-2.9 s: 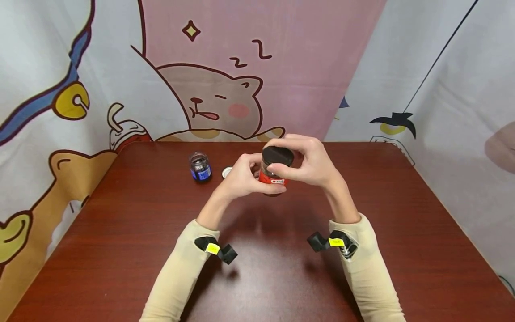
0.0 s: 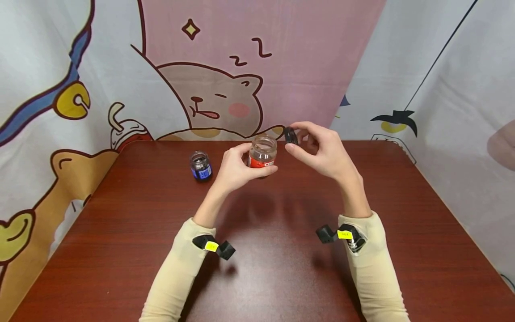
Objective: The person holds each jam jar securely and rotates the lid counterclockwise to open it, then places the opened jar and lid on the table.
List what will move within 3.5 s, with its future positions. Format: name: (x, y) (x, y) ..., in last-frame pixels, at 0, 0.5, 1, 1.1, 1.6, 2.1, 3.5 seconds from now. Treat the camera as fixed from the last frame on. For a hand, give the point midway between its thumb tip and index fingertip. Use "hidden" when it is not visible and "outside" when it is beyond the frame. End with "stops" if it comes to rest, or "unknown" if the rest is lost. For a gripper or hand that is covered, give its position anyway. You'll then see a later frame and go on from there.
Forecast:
glass jam jar with red label: (262, 156) (258, 154) (258, 158) (258, 159) (257, 164) stops
black jar lid with white inside: (291, 137) (289, 142) (286, 153) (286, 155) (284, 163) (283, 168) (281, 173)
left hand: (276, 162) (271, 160) (271, 164) (270, 164) (269, 168) (267, 172) (265, 171)
right hand: (294, 137) (294, 144) (292, 154) (292, 155) (290, 164) (289, 169) (289, 175)

